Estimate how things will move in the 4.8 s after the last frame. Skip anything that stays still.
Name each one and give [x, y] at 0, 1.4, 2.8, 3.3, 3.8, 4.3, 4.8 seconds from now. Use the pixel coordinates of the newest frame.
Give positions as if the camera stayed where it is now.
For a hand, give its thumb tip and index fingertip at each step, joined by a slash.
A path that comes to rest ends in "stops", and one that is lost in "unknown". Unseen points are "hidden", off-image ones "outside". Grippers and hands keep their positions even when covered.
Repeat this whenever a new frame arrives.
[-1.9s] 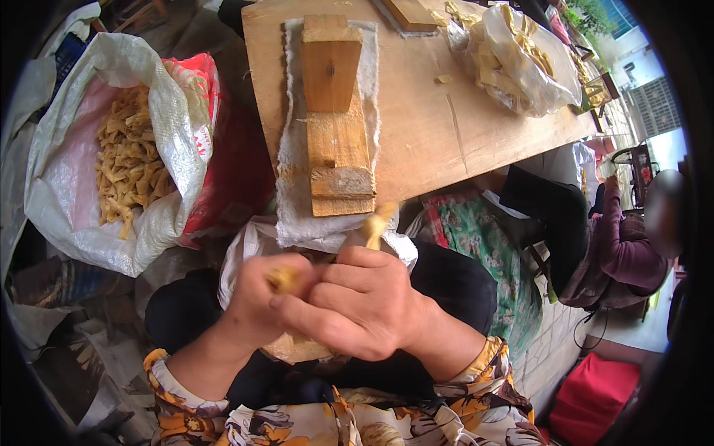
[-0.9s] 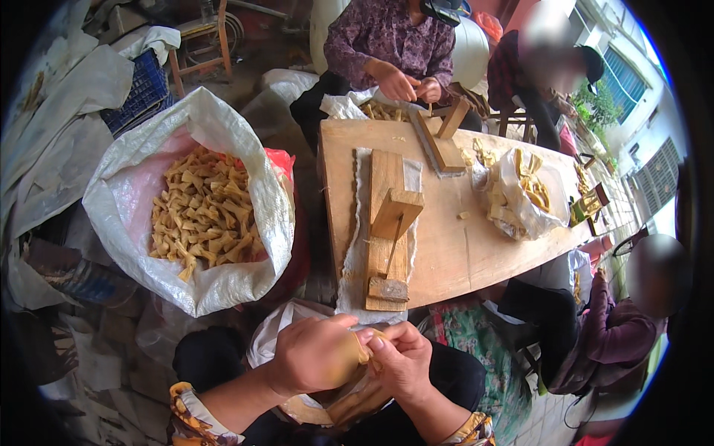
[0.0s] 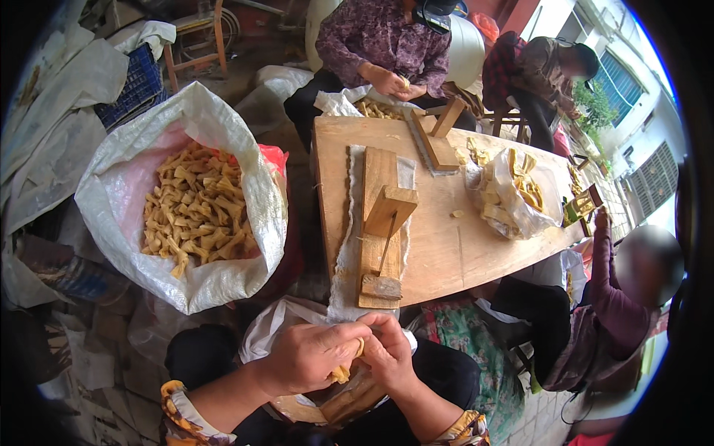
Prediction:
short yellow tofu skin strip: [355, 349] [360, 337] [374, 306] hidden hidden hidden hidden
bunch of yellow tofu skin knots: hidden [317, 331] [332, 313] hidden hidden hidden hidden
long yellow tofu skin strip: hidden hidden hidden hidden hidden [361, 396] [412, 422]
left hand: [355, 350]/[366, 331] [345, 333]/[342, 325] [363, 310]/[362, 302] [177, 198]/[164, 187] [201, 244]/[200, 232] [345, 395]/[354, 352] [371, 436]/[373, 390]
right hand: [364, 335]/[362, 319] [359, 342]/[363, 337] [373, 313]/[399, 309] [330, 358]/[332, 354] [340, 368]/[343, 367] [393, 389]/[370, 390] outside/[442, 431]

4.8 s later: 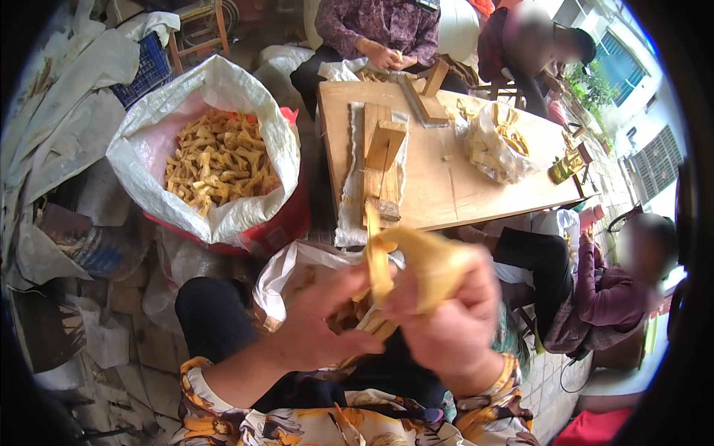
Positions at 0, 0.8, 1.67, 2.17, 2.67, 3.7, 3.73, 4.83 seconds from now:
long yellow tofu skin strip: [411, 256] [376, 298] [387, 261] [368, 236] [373, 250] [385, 195] [385, 192] [386, 278]
left hand: [380, 326]/[379, 285] [332, 339]/[335, 338] [400, 283]/[413, 262] [377, 242]/[373, 218] [366, 248]/[368, 244] [366, 194]/[367, 192] [367, 191]/[367, 190] [392, 297]/[390, 279]
right hand: [435, 320]/[438, 269] [398, 300]/[409, 293] [394, 227]/[395, 245] [385, 231]/[381, 229] [372, 244]/[369, 260] [406, 197]/[414, 200] [403, 195]/[413, 197] [398, 246]/[398, 256]

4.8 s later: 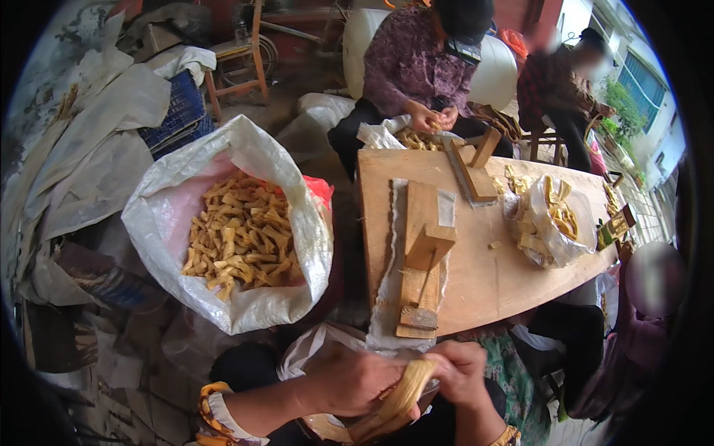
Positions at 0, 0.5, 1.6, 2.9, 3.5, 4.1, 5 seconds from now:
long yellow tofu skin strip: [408, 390] [394, 355] [405, 334] [388, 377] [377, 365] [374, 369] [417, 296]
bunch of yellow tofu skin knots: hidden hidden [354, 328] hidden hidden [321, 357] [380, 304]
left hand: [411, 415]/[412, 393] [395, 361]/[394, 347] [380, 325]/[380, 324] [393, 385]/[408, 360] [376, 369]/[386, 349] [365, 350]/[365, 350] [396, 291]/[395, 287]
right hand: [427, 356]/[425, 363] [405, 354]/[402, 349] [423, 335]/[424, 338] [383, 368]/[378, 380] [384, 368]/[382, 357] [398, 368]/[375, 396] [433, 293]/[443, 295]

